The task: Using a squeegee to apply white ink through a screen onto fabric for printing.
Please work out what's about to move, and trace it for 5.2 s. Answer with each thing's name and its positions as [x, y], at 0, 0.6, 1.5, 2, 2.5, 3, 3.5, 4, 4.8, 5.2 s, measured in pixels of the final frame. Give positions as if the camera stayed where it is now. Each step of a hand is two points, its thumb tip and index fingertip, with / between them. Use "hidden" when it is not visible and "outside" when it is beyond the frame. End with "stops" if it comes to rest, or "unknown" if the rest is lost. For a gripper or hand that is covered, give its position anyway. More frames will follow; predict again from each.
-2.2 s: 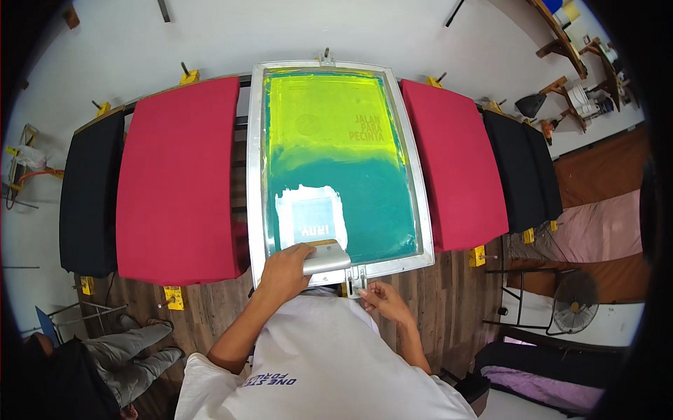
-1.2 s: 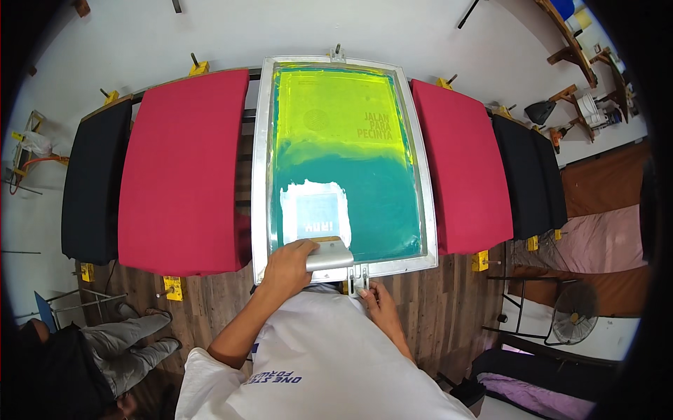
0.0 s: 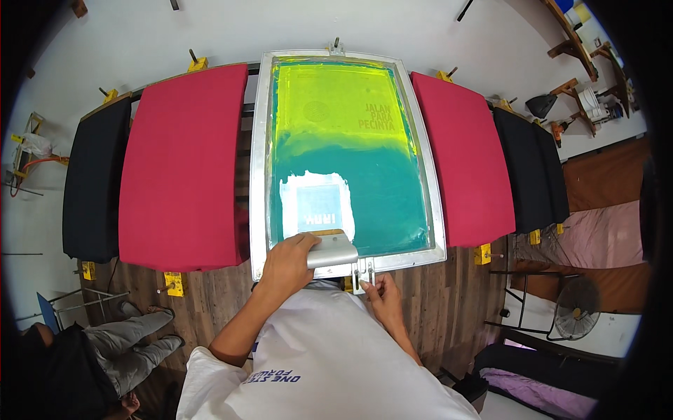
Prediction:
left hand: [306, 262]/[316, 241] [307, 261]/[315, 240] [305, 270]/[317, 245] [303, 271]/[317, 244] [313, 258]/[316, 236] [305, 274]/[318, 246] [312, 248]/[318, 230] [301, 276]/[321, 249] stops

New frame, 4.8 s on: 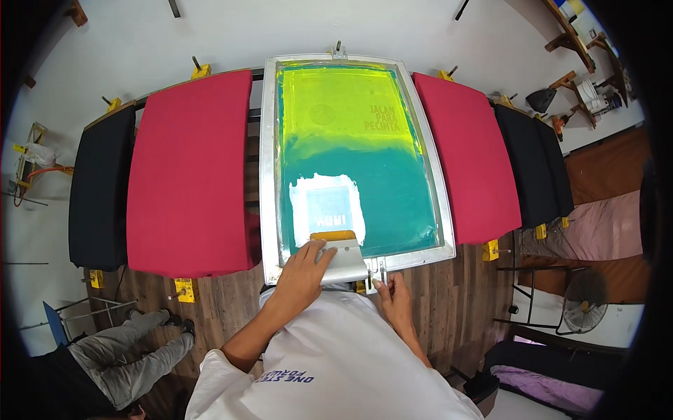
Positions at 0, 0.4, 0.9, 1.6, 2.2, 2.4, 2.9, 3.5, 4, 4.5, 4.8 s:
aluminium-handled squeegee: [336, 258] [337, 258] [335, 251] [327, 200] [328, 197] [329, 212] [328, 202] [330, 235] [327, 253] [325, 229] [325, 249]
left hand: [314, 281]/[332, 250] [315, 281]/[332, 250] [314, 261]/[329, 238] [309, 210]/[324, 193] [310, 209]/[325, 191] [310, 228]/[325, 204] [311, 215]/[326, 196] [313, 243]/[328, 221] [310, 264]/[327, 239] [304, 248]/[323, 220] [312, 257]/[328, 232]
right hand: [377, 282]/[386, 285] [377, 281]/[382, 285] [354, 260]/[353, 234] [346, 206]/[337, 193] [345, 200]/[336, 189] [348, 220]/[338, 206] [348, 208]/[337, 197] [350, 235]/[340, 223] [345, 261]/[334, 243] [340, 238]/[331, 220] [347, 253]/[335, 237]

